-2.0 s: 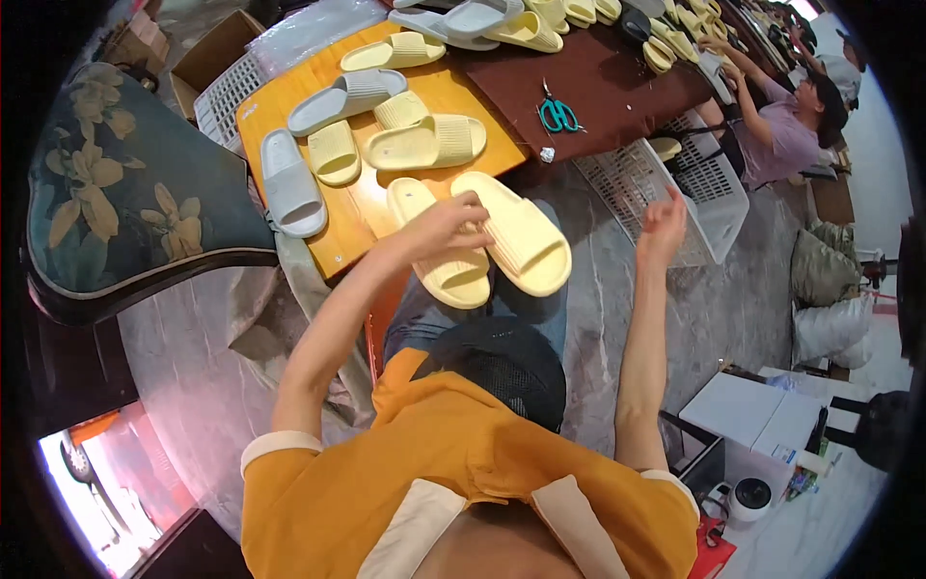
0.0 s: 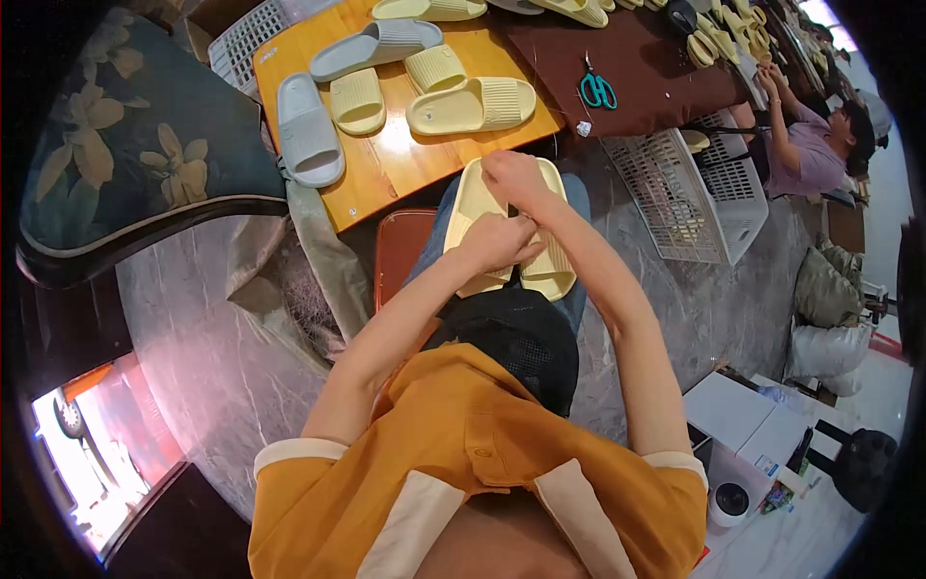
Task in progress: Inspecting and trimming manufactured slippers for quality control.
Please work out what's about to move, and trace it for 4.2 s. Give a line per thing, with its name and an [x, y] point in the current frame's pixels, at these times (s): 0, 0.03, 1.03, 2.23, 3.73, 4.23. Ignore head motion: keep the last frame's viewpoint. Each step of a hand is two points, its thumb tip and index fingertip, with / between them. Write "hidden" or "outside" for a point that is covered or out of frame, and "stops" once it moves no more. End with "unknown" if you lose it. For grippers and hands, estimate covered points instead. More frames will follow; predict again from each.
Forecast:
pale yellow slipper: [475, 224] [475, 224] [478, 215] [500, 284] [627, 186] [721, 3]
pale yellow slipper: [546, 239] [546, 239] [548, 228] [578, 304] [635, 247] [724, 22]
pale yellow slipper: [472, 106] [472, 106] [472, 106] [472, 106] [445, 44] [429, 48]
left hand: [541, 248]/[524, 234] [542, 248]/[527, 231] [538, 249]/[532, 228] [451, 245]/[482, 235] [450, 9]/[442, 13] [439, 19]/[430, 22]
right hand: [486, 172]/[492, 171] [489, 168]/[495, 168] [584, 161]/[586, 153] [604, 285]/[593, 264] [651, 260]/[637, 245] [750, 46]/[729, 35]

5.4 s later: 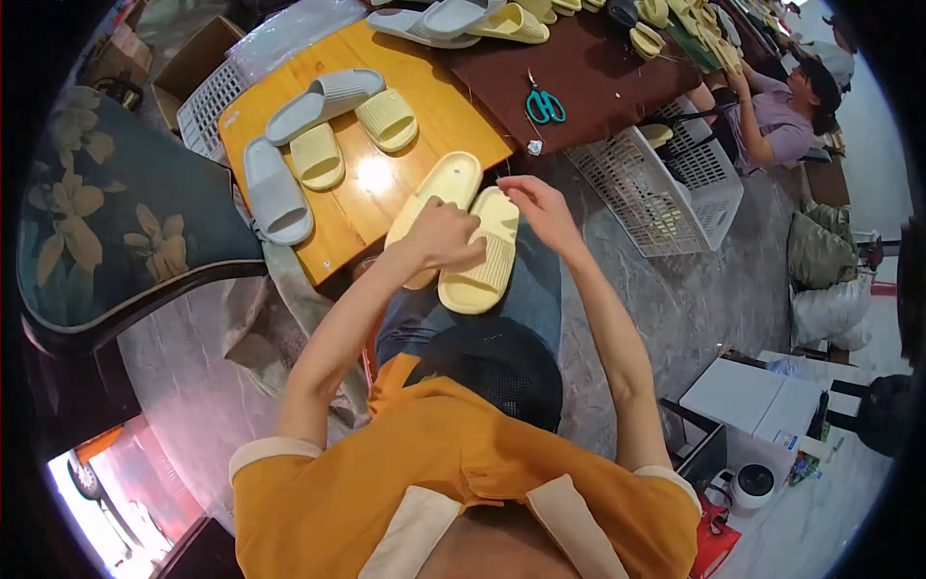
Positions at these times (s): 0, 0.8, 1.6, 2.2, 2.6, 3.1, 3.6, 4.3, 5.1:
pale yellow slipper: [434, 207] [427, 231] [437, 219] [439, 220] [440, 224] [439, 228] [430, 225] [422, 236] [450, 270]
pale yellow slipper: [482, 253] [483, 266] [491, 254] [494, 252] [498, 254] [498, 253] [491, 251] [510, 241] [533, 299]
left hand: [479, 243]/[460, 236] [489, 260]/[475, 246] [491, 261]/[477, 249] [488, 261]/[475, 249] [485, 256]/[472, 241] [478, 248]/[465, 237] [475, 251]/[462, 235] [395, 281]/[389, 254] [396, 245]/[406, 229]
right hand: [512, 193]/[503, 184] [464, 192]/[466, 191] [516, 148]/[516, 152] [537, 165]/[542, 156] [535, 235]/[526, 215] [542, 207]/[539, 204] [569, 260]/[579, 233] [536, 256]/[535, 225] [567, 278]/[556, 257]

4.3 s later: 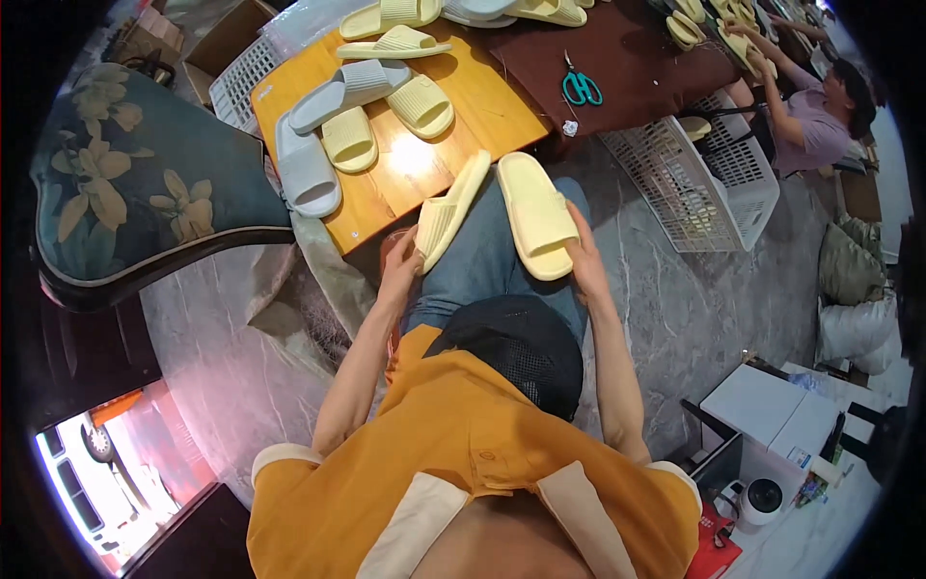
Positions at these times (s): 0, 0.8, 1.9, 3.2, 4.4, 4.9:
pale yellow slipper: [450, 211] [476, 244] [654, 32] hidden hidden hidden
pale yellow slipper: [537, 216] [560, 271] [678, 67] hidden hidden hidden
pale yellow slipper: [349, 138] [349, 138] [389, 143] [474, 183] [466, 201] [469, 196]
pale yellow slipper: [418, 104] [418, 104] [419, 105] [510, 238] [527, 246] [525, 241]
light grey slipper: [349, 93] [349, 93] [347, 91] [356, 117] stops
left hand: [422, 256]/[417, 229] [422, 217]/[433, 203] [400, 128]/[391, 96] [512, 221]/[489, 217] [526, 227]/[507, 228] [519, 228]/[502, 230]
right hand: [565, 238]/[565, 206] [594, 260]/[584, 238] [707, 89]/[690, 82] [554, 191]/[545, 182] [524, 166]/[527, 168] [579, 124]/[583, 126]

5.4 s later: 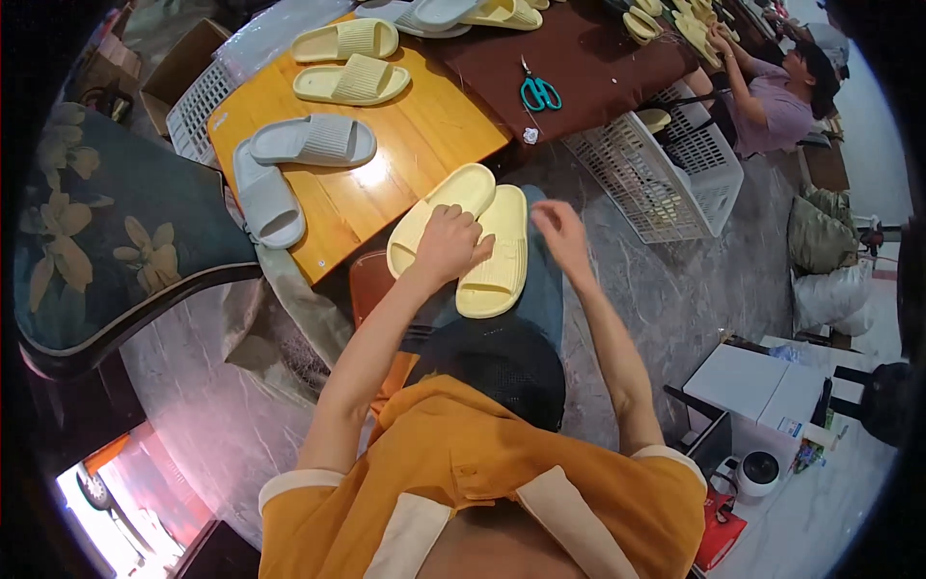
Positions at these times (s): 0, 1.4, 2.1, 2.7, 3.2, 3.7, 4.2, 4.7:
pale yellow slipper: [437, 217] [378, 231] [379, 219] [385, 237] [389, 238] [382, 238] [374, 241] [371, 249]
pale yellow slipper: [495, 253] [456, 228] [456, 228] [456, 228] [456, 228] [456, 228] [453, 223] [482, 212]
teal-handled scissors: [537, 90] [537, 90] [547, 92] [467, 211] [474, 143] [459, 133] stops
left hand: [491, 240]/[471, 241] [374, 281]/[348, 251] [418, 217]/[415, 200] [402, 193]/[404, 199] [378, 187]/[388, 188] [307, 204]/[314, 196] [289, 348]/[262, 333] [338, 287]/[329, 272]
right hand: [533, 218]/[538, 206] [513, 238]/[511, 216] [547, 94]/[554, 83] [482, 225]/[474, 196] [472, 154]/[475, 138] [407, 244]/[402, 225] [467, 263]/[481, 202] [530, 230]/[527, 207]

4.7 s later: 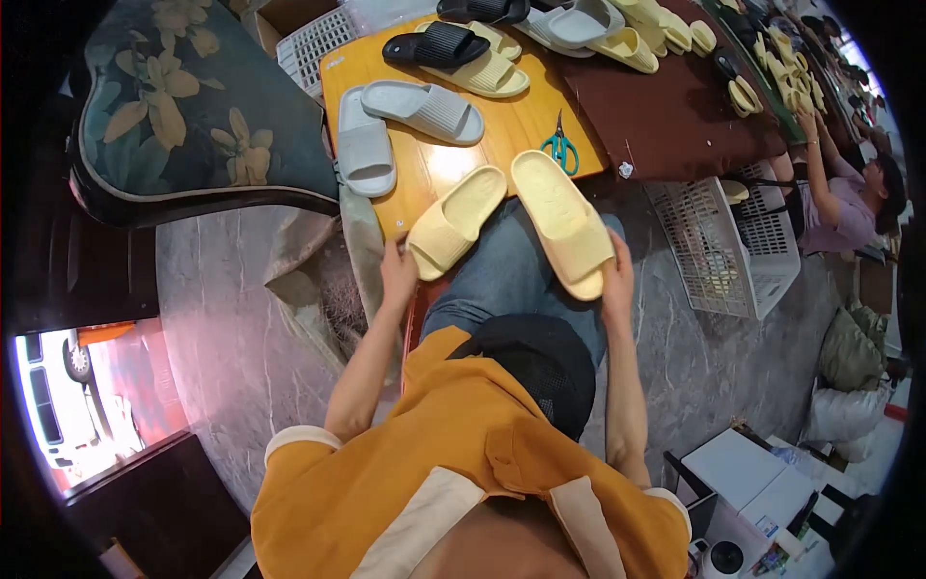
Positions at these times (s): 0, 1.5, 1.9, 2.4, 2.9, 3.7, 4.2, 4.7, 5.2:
pale yellow slipper: [454, 223] [651, 168] [738, 17] hidden hidden hidden hidden hidden hidden
pale yellow slipper: [563, 224] [661, 226] [754, 25] hidden hidden hidden hidden hidden hidden
light grey slipper: [365, 143] [410, 185] [412, 190] [469, 183] [513, 254] [514, 253] [516, 257] [510, 250] [515, 248]
light grey slipper: [422, 111] [429, 126] [431, 131] [524, 153] [563, 229] [578, 225] [577, 226] [573, 236] [577, 235]
left hand: [406, 250]/[401, 234] [424, 148]/[421, 118] [425, 153]/[420, 142] [519, 166]/[496, 162] [570, 242]/[550, 232] [565, 246]/[554, 245] [564, 242]/[558, 234] [571, 245]/[550, 238] [574, 238]/[551, 231]
right hand: [602, 254]/[605, 232] [683, 246]/[672, 232] [698, 74]/[691, 69] [640, 231]/[630, 219] [571, 221]/[567, 214] [507, 188]/[511, 187] [500, 190]/[503, 189] [615, 162]/[621, 165] [626, 182]/[633, 168]

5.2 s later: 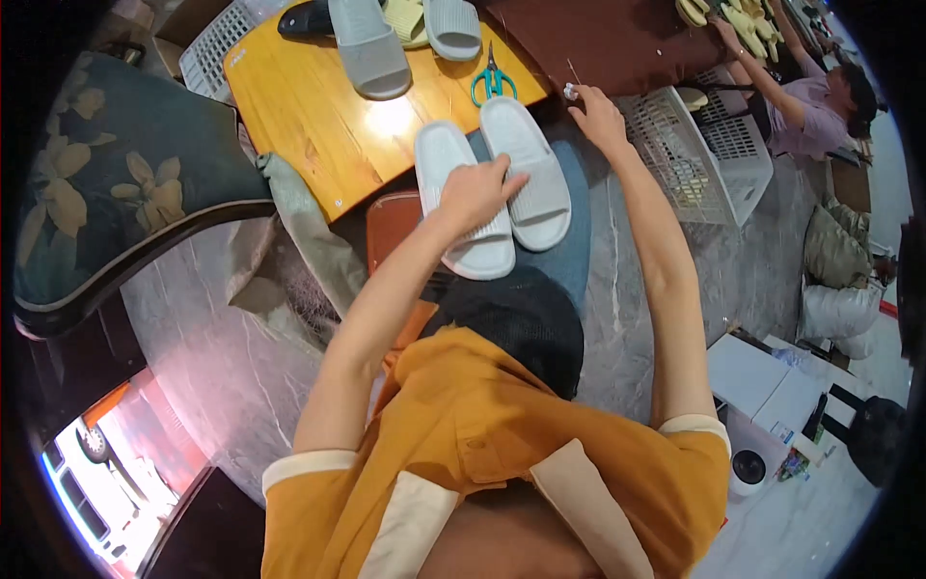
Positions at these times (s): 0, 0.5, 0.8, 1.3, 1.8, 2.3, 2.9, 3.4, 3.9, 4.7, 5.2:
light grey slipper: [463, 203] [463, 206] [458, 201] [429, 231] [480, 250] [546, 139] [635, 14] [658, 42] [636, 89] outside outside
light grey slipper: [528, 174] [523, 175] [529, 170] [562, 232] [557, 252] [585, 197] [641, 96] [649, 124] [635, 165] outside [723, 9]
light grey slipper: [369, 43] [369, 43] [369, 43] [369, 43] [369, 43] [357, 46] [382, 34] [363, 64] [362, 147] stops
light grey slipper: [451, 22] [451, 22] [451, 22] [451, 22] [451, 22] [451, 22] [449, 19] [430, 38] [414, 119] stops
teal-handled scissors: [492, 80] [492, 80] [492, 80] [492, 80] [492, 80] [492, 80] [492, 80] [492, 80] [492, 80] [490, 84] [473, 92]
left hand: [525, 179]/[498, 176] [434, 182]/[413, 154] [444, 246]/[412, 196] [364, 236]/[389, 203] [424, 221]/[468, 202] [385, 55]/[373, 22] [415, 38]/[431, 9] [389, 53]/[384, 41] [388, 138]/[386, 131] stops
right hand: [572, 106]/[577, 90] [550, 210]/[566, 166] [570, 195]/[572, 164] [624, 227]/[611, 195] [586, 231]/[569, 207] [626, 206]/[615, 189] [676, 99]/[691, 76] [684, 142]/[698, 119] [658, 190]/[650, 174] [503, 74]/[505, 77] [477, 114]/[490, 87]

